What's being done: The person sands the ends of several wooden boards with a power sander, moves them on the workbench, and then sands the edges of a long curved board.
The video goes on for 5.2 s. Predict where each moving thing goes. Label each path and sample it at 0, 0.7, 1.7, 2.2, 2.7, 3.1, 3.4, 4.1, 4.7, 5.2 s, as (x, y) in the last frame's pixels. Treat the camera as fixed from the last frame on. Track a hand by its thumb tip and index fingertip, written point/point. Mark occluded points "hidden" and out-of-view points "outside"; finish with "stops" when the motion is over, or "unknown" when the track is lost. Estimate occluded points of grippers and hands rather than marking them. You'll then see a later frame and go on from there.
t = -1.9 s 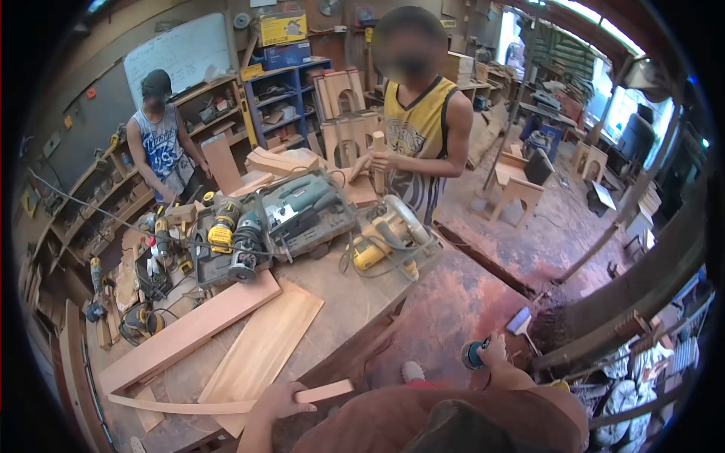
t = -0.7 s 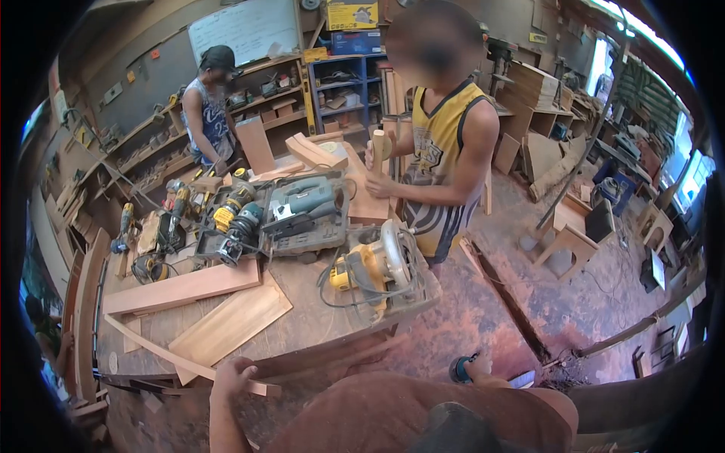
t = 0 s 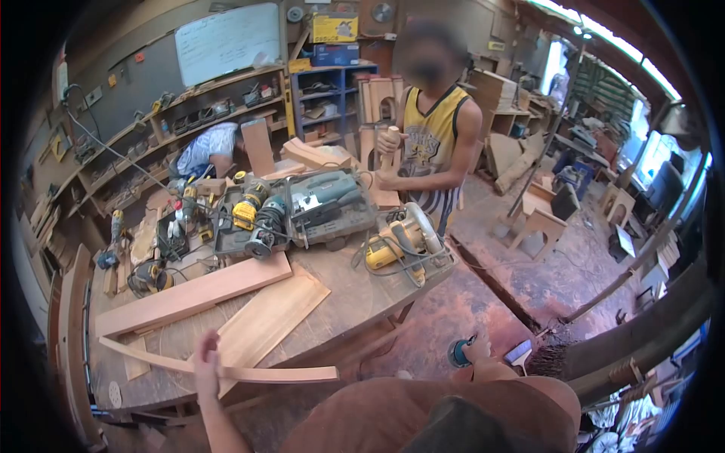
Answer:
teal orbital sander: (460, 353) (460, 404) (389, 400) (378, 389) (362, 368) (361, 373) (360, 369) stops
long curved wooden board: (202, 369) (195, 374) (195, 368) (212, 376) (236, 374) (244, 372) (246, 372) (222, 373) (224, 370) (236, 370)
left hand: (214, 345)/(210, 330) (284, 378)/(283, 350) (270, 383)/(270, 371) (276, 383)/(274, 363) (278, 381)/(270, 363) stops
right hand: (466, 343)/(476, 331) (467, 398)/(479, 386) (404, 401)/(420, 390) (398, 383)/(405, 370) (382, 357)/(380, 345) (378, 360)/(377, 351) (379, 361)/(378, 349) (381, 353)/(376, 341) stops

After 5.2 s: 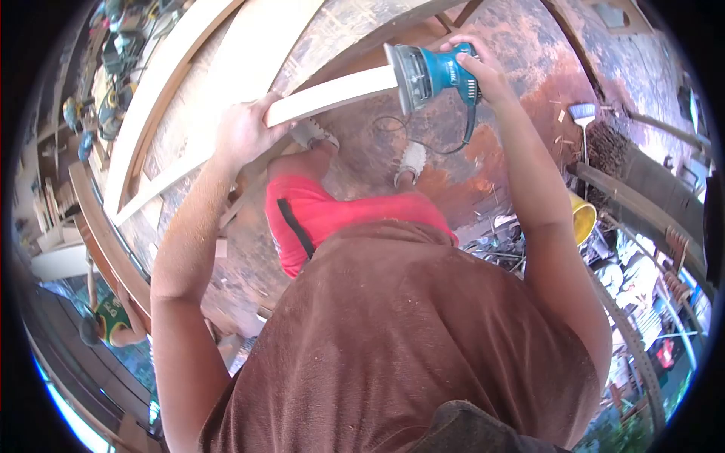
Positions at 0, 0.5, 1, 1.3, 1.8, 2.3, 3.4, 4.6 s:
teal orbital sander: (431, 75) (430, 72) (415, 91) (440, 113) (451, 138) (453, 130) (468, 139) (421, 86)
long curved wooden board: (227, 138) (243, 130) (266, 115) (264, 114) (263, 117) (265, 128) (278, 151) (243, 145)
left hand: (293, 117)/(282, 100) (294, 120)/(283, 99) (291, 118)/(276, 97) (290, 121)/(261, 97) (288, 122)/(271, 97) (288, 130)/(274, 103) (296, 159)/(313, 118) (288, 154)/(282, 101)
right hand: (459, 53)/(451, 40) (469, 51)/(461, 33) (437, 74)/(436, 63) (459, 105)/(470, 94) (461, 141)/(474, 130) (465, 137)/(479, 126) (488, 145)/(502, 126) (446, 67)/(442, 49)

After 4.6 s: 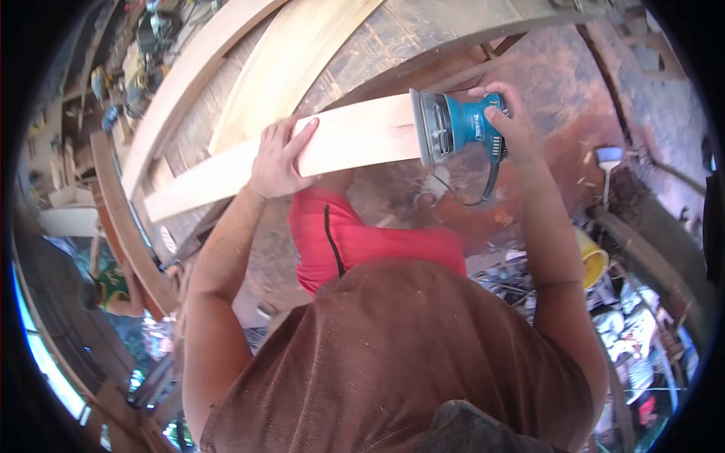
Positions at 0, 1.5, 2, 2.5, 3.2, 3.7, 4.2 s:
teal orbital sander: (458, 125) (459, 117) (462, 131) (463, 140) (463, 118) (462, 116) (464, 133)
long curved wooden board: (270, 155) (241, 169) stops
right hand: (486, 109)/(484, 88) (483, 98)/(477, 83) (486, 116)/(482, 100) (488, 125)/(485, 107) (484, 102)/(480, 87) (485, 99)/(482, 84) (488, 119)/(486, 103)

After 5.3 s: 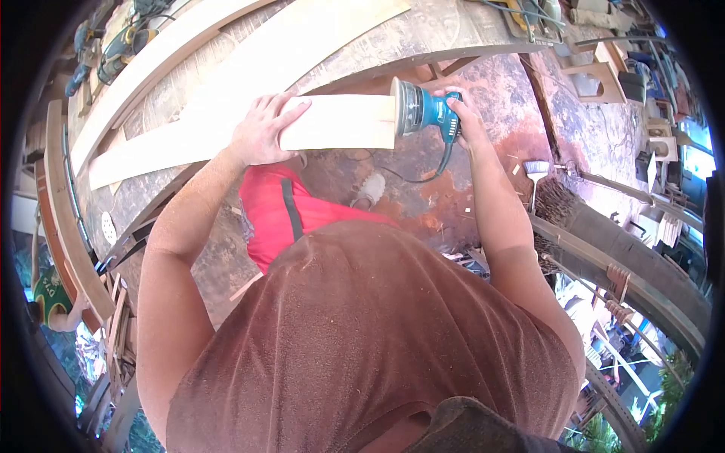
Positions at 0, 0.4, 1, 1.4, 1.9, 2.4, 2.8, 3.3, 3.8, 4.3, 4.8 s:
teal orbital sander: (426, 110) (438, 133) (470, 210) (476, 214) (510, 186) (540, 82) (483, 31) (463, 29) (452, 23) (455, 22) (450, 28)
long curved wooden board: (227, 131) (248, 129) (314, 141) (299, 144) (275, 151) (182, 156) (124, 173) (185, 237) (161, 160) (167, 100) (178, 104)
left hand: (290, 147)/(309, 97) (291, 149)/(310, 98) (401, 119)/(398, 85) (398, 89)/(390, 85) (383, 90)/(355, 93) (291, 42)/(265, 80) (119, 68)/(178, 81) (357, 68)/(321, 77) (369, 37)/(344, 44) (350, 13)/(334, 15) (212, 83)/(187, 76)
right hand: (449, 97)/(446, 87) (452, 120)/(457, 113) (471, 206)/(484, 202) (473, 211)/(488, 205) (505, 176)/(529, 158) (491, 25)/outside outside outside outside outside outside

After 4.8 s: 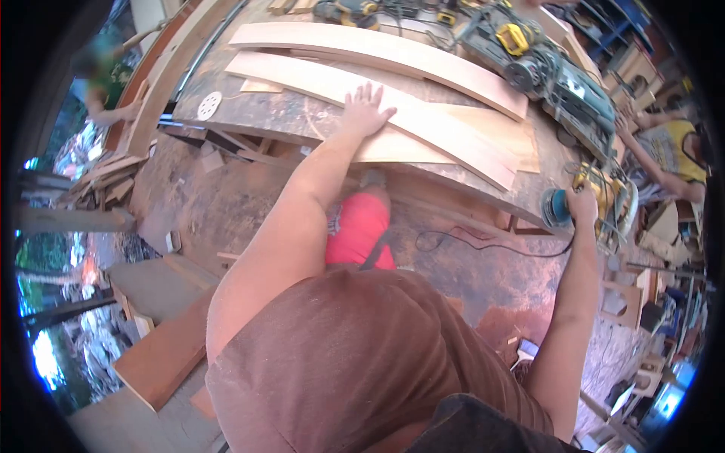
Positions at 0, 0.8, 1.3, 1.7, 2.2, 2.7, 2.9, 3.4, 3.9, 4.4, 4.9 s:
teal orbital sander: (557, 207) (551, 193) (560, 194) stops
long curved wooden board: (379, 103) (341, 75) (262, 27) (248, 29) (242, 10) (242, 10) (242, 10) (300, 48) (336, 53) (376, 50) (404, 57)
long curved pinkish wooden board: (391, 51) (391, 51) (391, 51) (365, 51) (349, 56) (313, 96) (316, 113) (304, 123) (304, 123) (328, 112) (342, 106)
left hand: (396, 110)/(382, 86) (378, 93)/(378, 76) (342, 104)/(357, 74) (335, 54)/(345, 23) (318, 53)/(337, 23) (269, 89)/(287, 56) (278, 104)/(294, 71) (276, 118)/(293, 88) (276, 119)/(290, 89) (302, 106)/(322, 79) (310, 98)/(329, 73)
right hand: (570, 185)/(581, 181) (566, 172)/(576, 163) (408, 134)/(416, 97) (409, 135)/(416, 98) (411, 84)/(424, 48) (375, 107)/(382, 67) (380, 126)/(391, 91) (343, 100)/(347, 70) (362, 81)/(355, 51) (376, 58)/(370, 32) (383, 125)/(390, 89)

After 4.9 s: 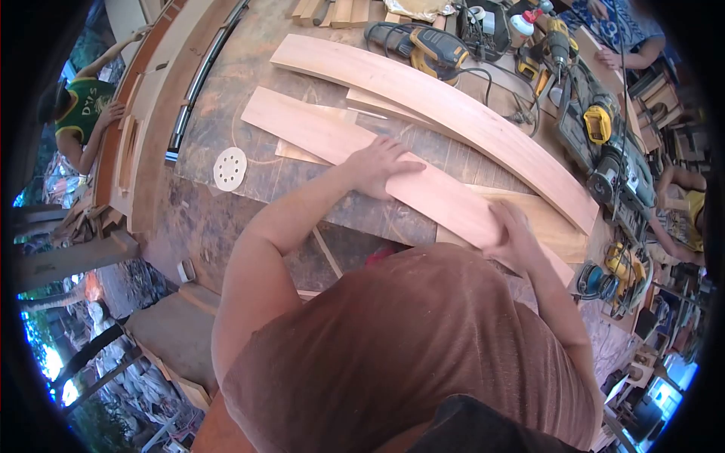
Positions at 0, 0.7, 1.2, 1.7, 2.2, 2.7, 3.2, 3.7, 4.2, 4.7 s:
teal orbital sander: (596, 282) (596, 282) (596, 282) (594, 287) (571, 344) (550, 329) (556, 328) (553, 325) (543, 314) (541, 318)
long curved pinkish wooden board: (413, 181) (464, 224) (496, 235) (529, 265) (531, 278) (535, 286) (535, 293) (532, 291) (531, 292) (527, 288)
left hand: (393, 195)/(422, 166) (396, 199)/(424, 167) (462, 218)/(476, 203) (532, 275)/(540, 260) (532, 296)/(538, 277) (531, 295)/(537, 278) (532, 297)/(536, 283) (529, 300)/(532, 284) (527, 301)/(532, 285) (524, 295)/(530, 278)
right hand: (486, 252)/(494, 205) (502, 282)/(511, 241) (582, 263)/(591, 249) (603, 281)/(612, 272) (576, 356)/(587, 348) (557, 340)/(568, 325) (568, 332)/(573, 318) (566, 327)/(571, 314) (556, 318)/(561, 307) (554, 321)/(560, 310)

